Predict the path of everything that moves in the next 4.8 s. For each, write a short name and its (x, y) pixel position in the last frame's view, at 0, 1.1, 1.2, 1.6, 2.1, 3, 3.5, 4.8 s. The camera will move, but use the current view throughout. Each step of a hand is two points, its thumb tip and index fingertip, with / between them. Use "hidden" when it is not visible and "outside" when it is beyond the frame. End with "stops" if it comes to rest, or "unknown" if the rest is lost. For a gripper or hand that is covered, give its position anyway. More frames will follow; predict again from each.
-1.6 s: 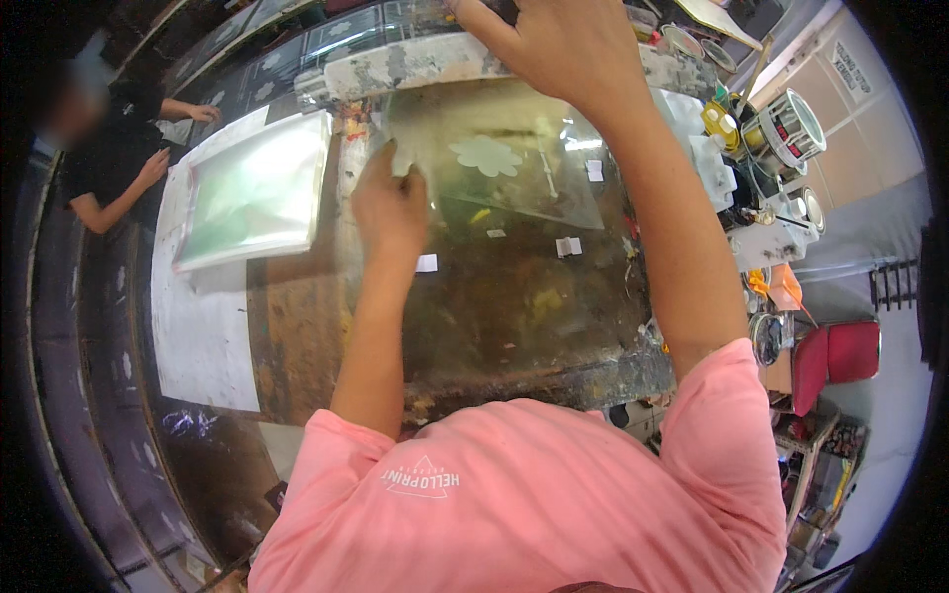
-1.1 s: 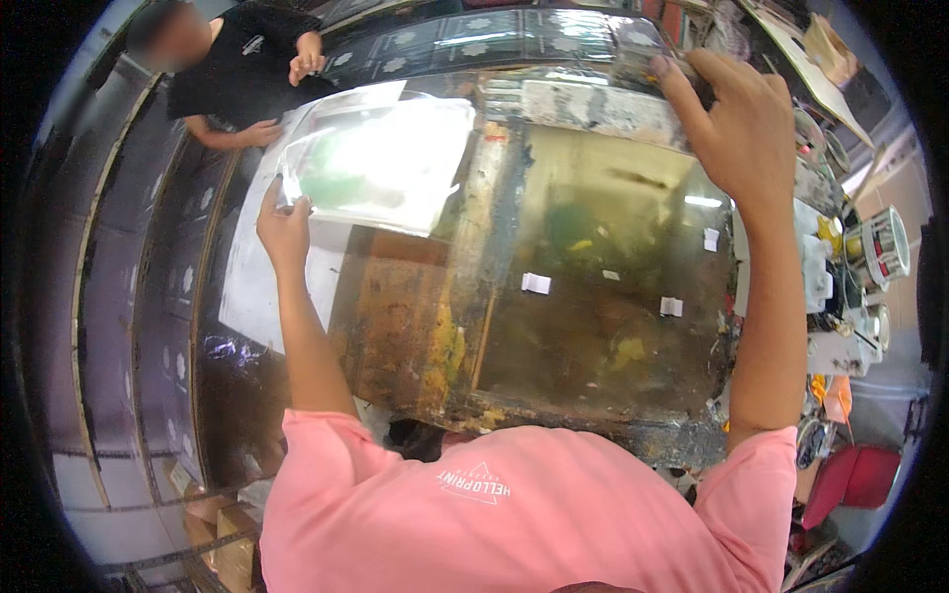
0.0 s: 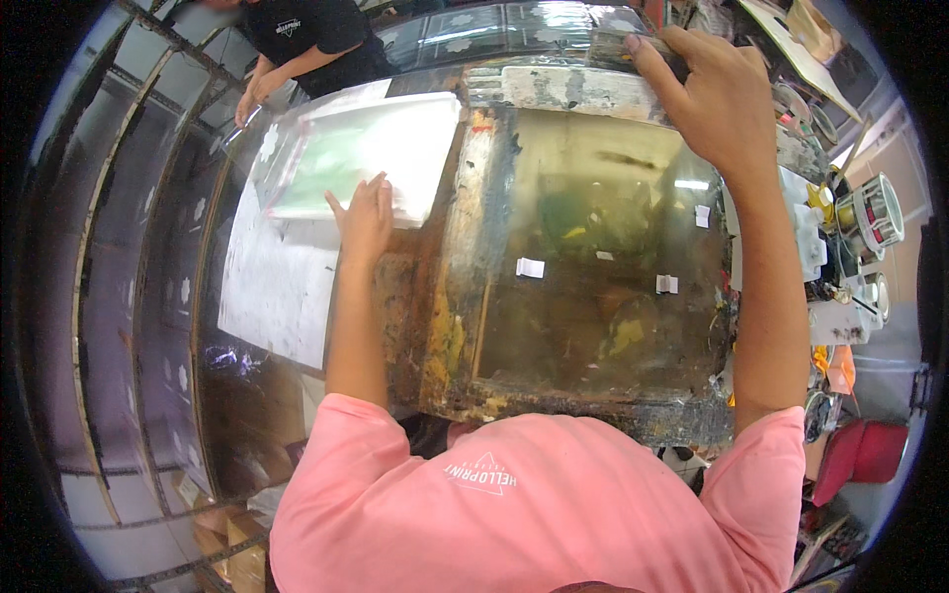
screen printing frame: (615, 92) (644, 90) (642, 88) (634, 96) (618, 154) (610, 177) stops
wooden squeegee: (652, 55) hidden hidden hidden (642, 173) (616, 134) (623, 253) (621, 156)
clear plastic sheet: (363, 159) (608, 207) (608, 206) (605, 208) (619, 209) stops
left hand: (390, 185)/(386, 176) (673, 326)/(659, 242) (672, 327)/(660, 243) (670, 316)/(659, 237) (553, 227)/(493, 173) (553, 301)/(503, 231) stops
right hand: (634, 50)/(662, 48) (634, 27)/(677, 63) (635, 26)/(678, 63) (633, 32)/(673, 57) (633, 181)/(643, 150) (601, 146)/(608, 130) (608, 268)/(621, 246) (597, 164)/(614, 155)

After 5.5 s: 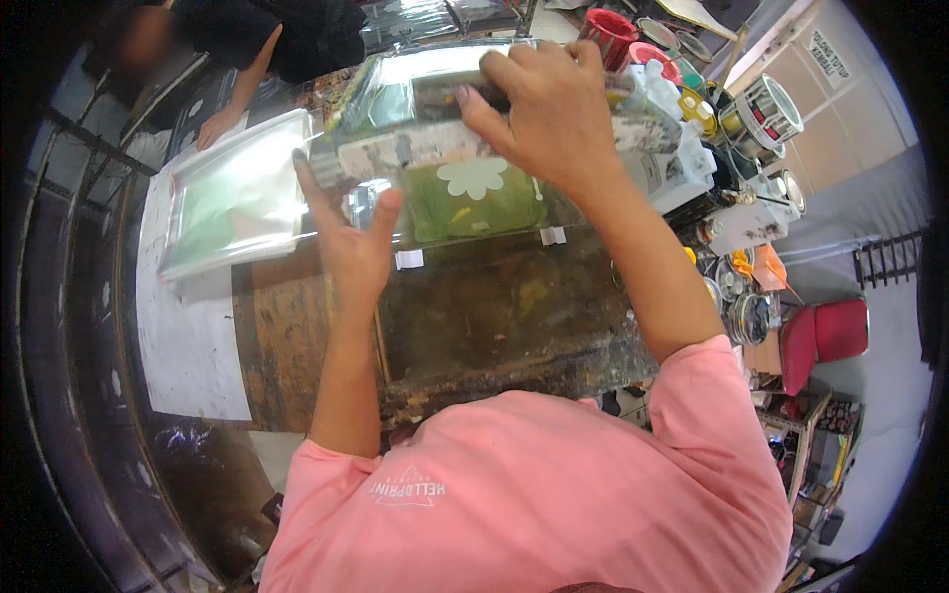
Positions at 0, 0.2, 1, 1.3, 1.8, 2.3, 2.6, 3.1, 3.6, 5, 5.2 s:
screen printing frame: (467, 101) (466, 79) (479, 121) (474, 149) (473, 155) (471, 148) (471, 150) (478, 138) (466, 63) (433, 68) (440, 56)
wooden squeegee: (497, 98) (479, 32) (495, 137) (499, 223) (482, 159) (471, 97) (481, 145) (500, 212) (474, 25) (476, 18) (471, 11)
clear plastic sheet: (472, 185) (472, 185) (472, 185) (472, 185) (472, 185) (472, 185) (472, 185) (472, 185) (472, 185) (223, 172) (184, 126)
left hand: (402, 193)/(323, 162) (436, 253)/(373, 207) (398, 210)/(347, 166) (434, 275)/(384, 237) (437, 292)/(387, 254) (440, 285)/(373, 232) (437, 282)/(371, 233) (421, 247)/(362, 214) (434, 267)/(369, 226) (207, 223)/(178, 216) (265, 232)/(240, 213)
right hand: (464, 102)/(495, 72) (459, 35)/(505, 34) (470, 144)/(492, 118) (486, 239)/(494, 221) (465, 181)/(472, 160) (449, 105)/(461, 95) (463, 161)/(472, 144) (479, 223)/(496, 195) (458, 23)/(502, 29) (467, 18)/(500, 4) (466, 13)/outside

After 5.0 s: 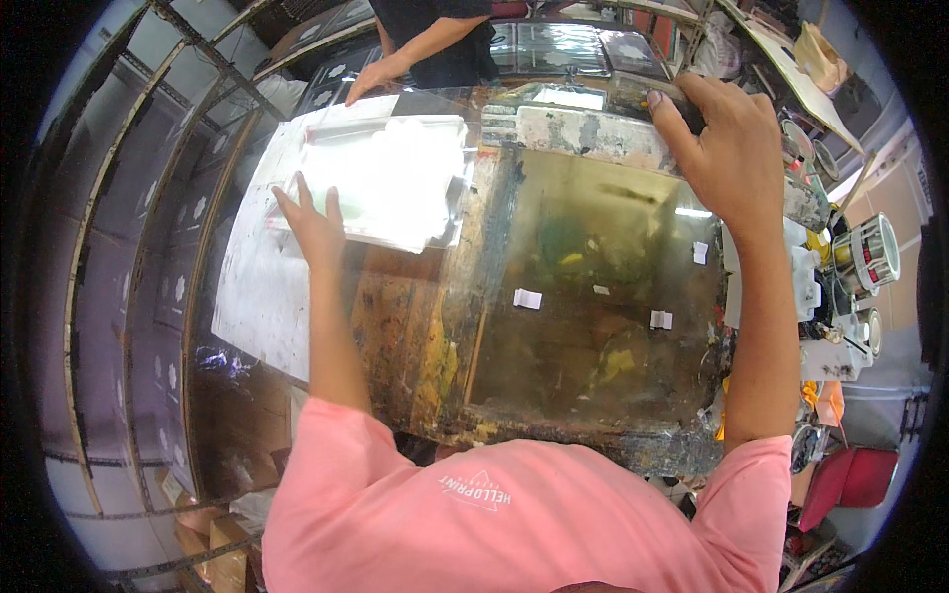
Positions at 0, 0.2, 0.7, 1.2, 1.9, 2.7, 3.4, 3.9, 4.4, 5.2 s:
screen printing frame: (615, 136) (624, 127) (631, 130) (647, 136) (651, 133) (616, 214) (610, 216) (612, 214) (623, 214) (651, 136)
wooden squeegee: (664, 101) (662, 93) (668, 93) hidden hidden (625, 280) (621, 183) (622, 171) (627, 293) (659, 96)
clear plastic sheet: (389, 163) (376, 111) (376, 111) hidden hidden hidden hidden hidden hidden hidden
clear plastic sheet: hidden hidden (376, 182) (598, 223) (604, 241) hidden hidden hidden hidden (632, 234)
left hand: (335, 190)/(306, 173) (392, 220)/(372, 194) (411, 200)/(410, 198) (628, 325)/(610, 248) (632, 344)/(623, 269) (550, 313)/(513, 254) (540, 334)/(505, 263) (545, 329)/(499, 258) (547, 305)/(498, 247) (552, 307)/(508, 257)
right hand: (660, 101)/(686, 92) (660, 96)/(686, 87) (653, 97)/(680, 84) (655, 91)/(684, 104) (657, 77)/(688, 102) (608, 294)/(624, 279) (595, 190)/(611, 179) (597, 180)/(610, 171) (606, 299)/(630, 281) (650, 89)/(684, 99)

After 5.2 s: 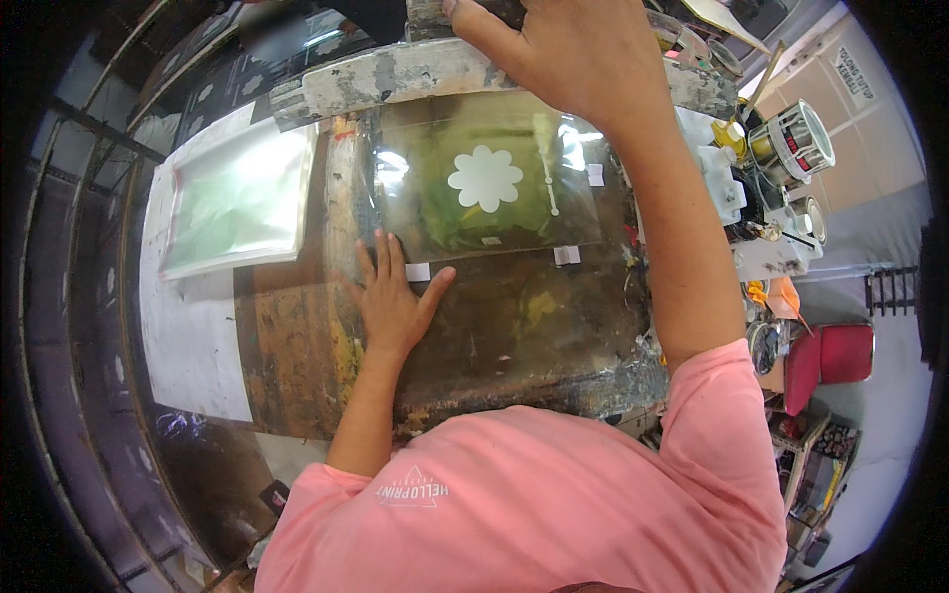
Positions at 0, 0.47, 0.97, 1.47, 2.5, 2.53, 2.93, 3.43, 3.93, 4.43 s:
screen printing frame: (482, 62) (482, 60) (449, 62) (445, 66) (451, 67) (452, 66) (458, 52) (480, 60) (478, 57) (449, 74)
clear plastic sheet: (485, 179) (442, 164) (243, 184) (214, 168) hidden hidden hidden hidden hidden hidden
clear plastic sheet: hidden hidden hidden hidden (236, 206) (236, 206) (233, 200) (480, 170) (481, 185) (467, 192)
left hand: (446, 273)/(389, 235) (336, 201)/(301, 165) (189, 221)/(160, 211) outside/(727, 573) (282, 233)/(264, 213) (283, 232)/(267, 213) (264, 200)/(269, 197) (558, 272)/(526, 201) (592, 290)/(564, 213) (527, 236)/(467, 180)
right hand: (464, 9)/(519, 11) (466, 3)/(523, 7) (472, 17)/outside (477, 18)/outside (474, 8)/outside (474, 9)/outside (463, 11)/outside (463, 5)/(517, 9) outside/(521, 6) (465, 17)/(513, 2)

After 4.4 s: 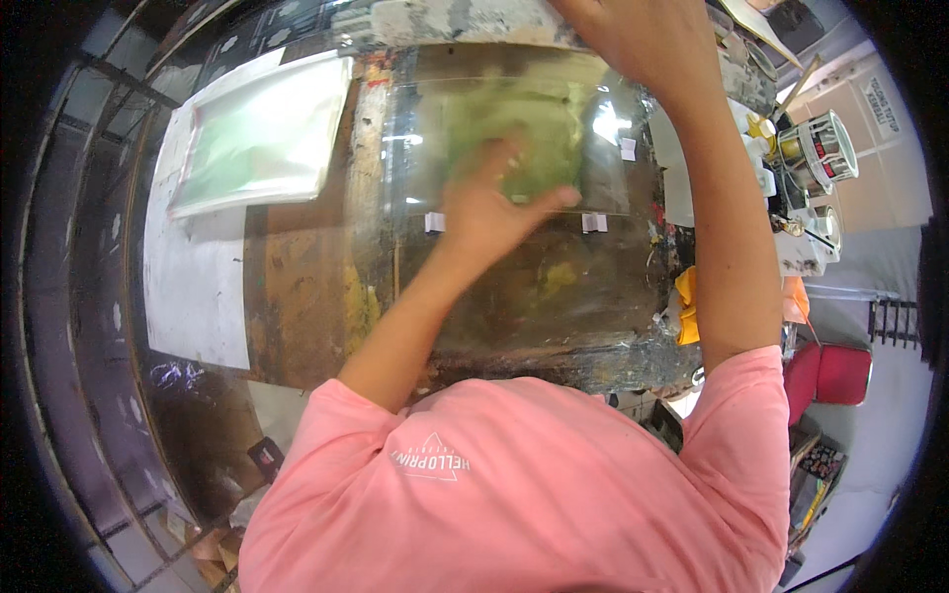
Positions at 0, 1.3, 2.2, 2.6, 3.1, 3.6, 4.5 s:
screen printing frame: (512, 18) (524, 120) (531, 119) (527, 123) (524, 119) (528, 115) (544, 21)
wooden squeegee: hidden (527, 78) (545, 194) (542, 220) (527, 68) (548, 166) outside
left hand: (561, 195)/(504, 134) (465, 257)/(410, 188) (465, 242)/(407, 186) (461, 251)/(412, 198) (462, 254)/(407, 191) (461, 245)/(404, 187) (473, 223)/(415, 181)
right hand: outside (505, 87)/(520, 78) (524, 210)/(536, 187) (522, 228)/(527, 202) (503, 77)/(515, 68) (522, 181)/(541, 163) outside

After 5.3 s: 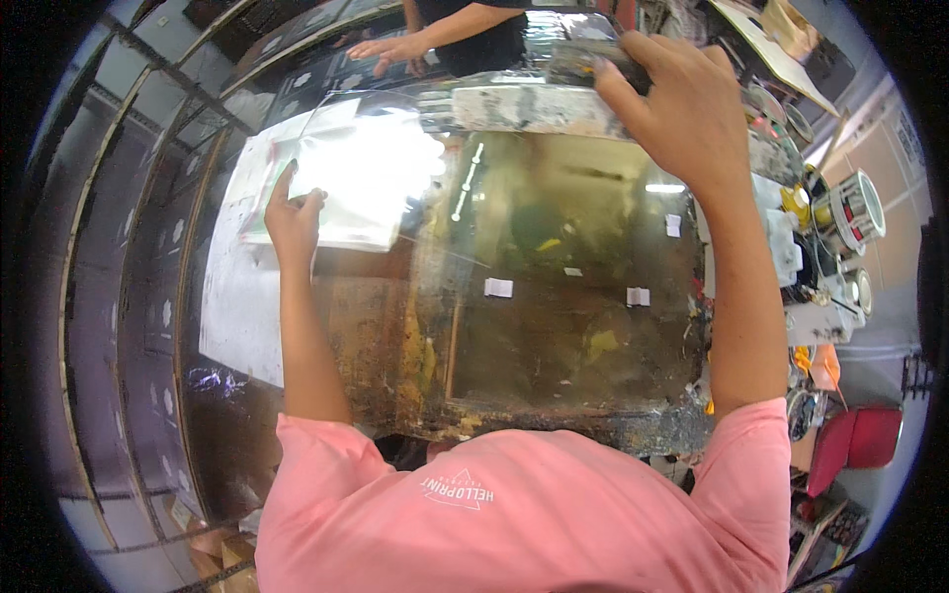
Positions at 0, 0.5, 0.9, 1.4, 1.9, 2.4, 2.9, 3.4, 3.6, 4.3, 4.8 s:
screen printing frame: (578, 110) (573, 115) (571, 120) (591, 114) (600, 107) (597, 112) (575, 186) (581, 202) (577, 200) (580, 196) (595, 183)
wooden squeegee: (615, 67) (617, 77) (615, 77) (610, 76) (611, 138) (608, 191) (603, 235) (589, 267) (586, 183) (594, 201) (608, 233)
clear plastic sheet: (389, 170) (356, 123) (356, 123) hidden hidden hidden hidden hidden hidden hidden hidden
clear plastic sheet: hidden hidden (326, 188) (541, 211) (568, 222) (570, 223) hidden hidden hidden hidden (560, 284)
left hand: (318, 192)/(295, 166) (350, 218)/(328, 191) (356, 208)/(354, 198) (596, 298)/(573, 236) (639, 332)/(626, 255) (638, 336)/(630, 265) (528, 278)/(482, 217) (521, 321)/(476, 268) (521, 322)/(475, 261) (522, 315)/(470, 253) (514, 255)/(456, 208)
right hand: (603, 68)/(629, 52) (612, 78)/(637, 63) (607, 84)/(629, 61) (602, 76)/(627, 66) (602, 60)/(632, 64) (602, 66)/(645, 76) (586, 246)/(598, 209) (569, 281)/(577, 255) (562, 196)/(572, 179) (566, 214)/(580, 199) (584, 236)/(609, 217)

